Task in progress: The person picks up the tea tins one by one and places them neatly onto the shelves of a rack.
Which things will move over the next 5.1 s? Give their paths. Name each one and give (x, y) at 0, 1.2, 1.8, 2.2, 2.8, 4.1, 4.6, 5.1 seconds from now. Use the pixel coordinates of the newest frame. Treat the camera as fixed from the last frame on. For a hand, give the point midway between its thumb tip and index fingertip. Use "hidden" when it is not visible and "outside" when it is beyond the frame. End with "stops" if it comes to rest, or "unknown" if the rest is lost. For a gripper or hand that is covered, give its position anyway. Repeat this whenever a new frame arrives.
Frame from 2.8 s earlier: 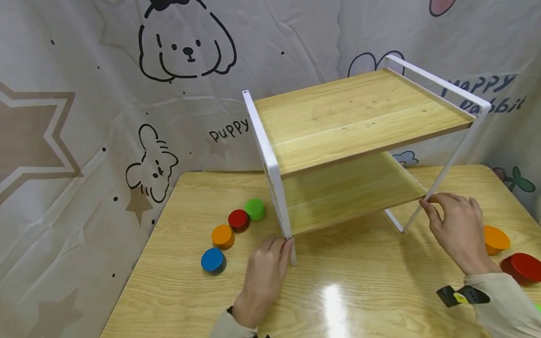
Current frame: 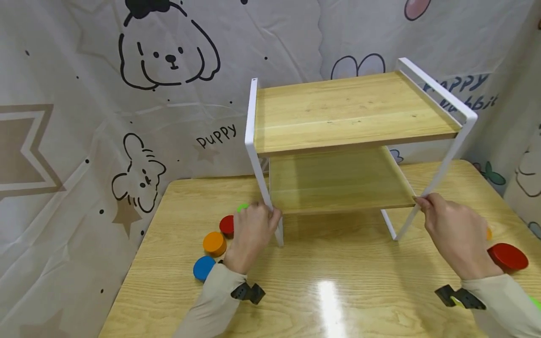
green round tea tin: (537, 305) (537, 305) (537, 305) (518, 303) (471, 267) (338, 201) (310, 196) (291, 192)
right hand: (415, 203) (476, 263) (520, 281) (510, 291) (464, 256) (329, 199) (302, 192) (286, 189)

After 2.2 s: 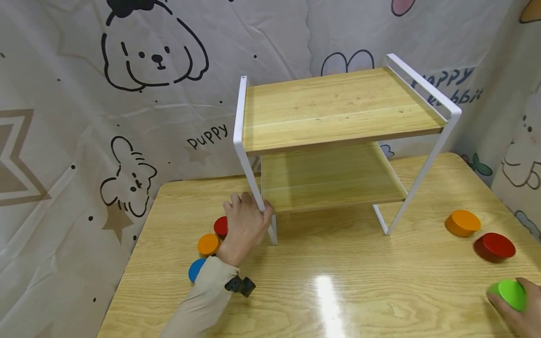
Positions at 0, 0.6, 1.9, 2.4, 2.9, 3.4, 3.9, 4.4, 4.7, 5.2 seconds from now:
green round tea tin: (509, 295) (464, 262) (332, 201) (304, 196) (285, 192) stops
right hand: (500, 279) (456, 248) (323, 197) (296, 191) (280, 188) (277, 189) (274, 190) (274, 187) (274, 187) (282, 187)

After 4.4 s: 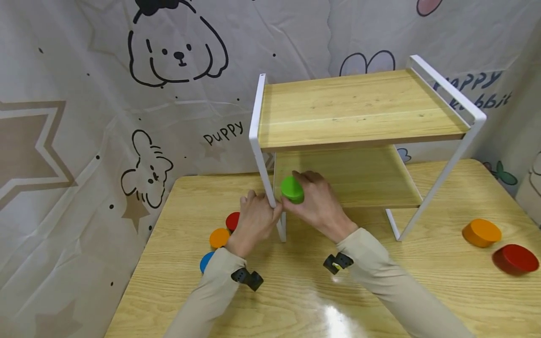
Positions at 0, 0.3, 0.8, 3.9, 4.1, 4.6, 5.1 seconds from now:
dark blue round tea tin: hidden hidden hidden (517, 299) (503, 287) (493, 279) (468, 263)
right hand: (287, 186) (287, 185) (295, 186) (511, 289) (499, 281) (485, 271) (455, 257)

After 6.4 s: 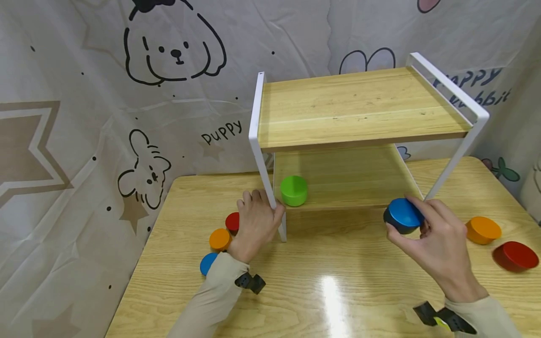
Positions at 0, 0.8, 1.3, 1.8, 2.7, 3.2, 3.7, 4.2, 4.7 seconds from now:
dark blue round tea tin: (403, 216) (367, 203) (355, 194) (346, 190) (336, 189) (333, 189) stops
right hand: (393, 213) (357, 199) (346, 192) (337, 188) (327, 186) (325, 186) (324, 186) (332, 188) (384, 211)

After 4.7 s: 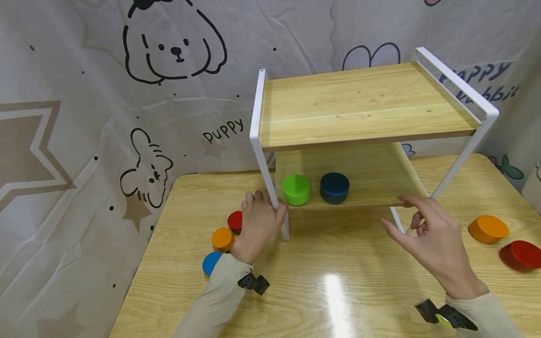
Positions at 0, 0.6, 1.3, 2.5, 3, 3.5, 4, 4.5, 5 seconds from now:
orange round tea tin: (489, 229) (489, 229) (486, 229) (482, 227) (462, 220) (457, 218) (439, 219) (414, 210) (390, 197)
right hand: (388, 211) (448, 226) (481, 229) (474, 221) (453, 214) (447, 212) (428, 214) (406, 208) (381, 196)

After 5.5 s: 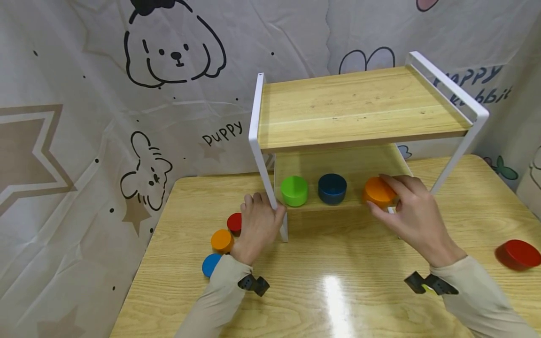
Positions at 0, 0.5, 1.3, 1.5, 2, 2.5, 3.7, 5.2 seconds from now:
orange round tea tin: (380, 192) (371, 188) stops
right hand: (372, 191) (365, 187) (362, 184) (363, 184) (376, 192) (429, 219) (511, 248) (507, 240)

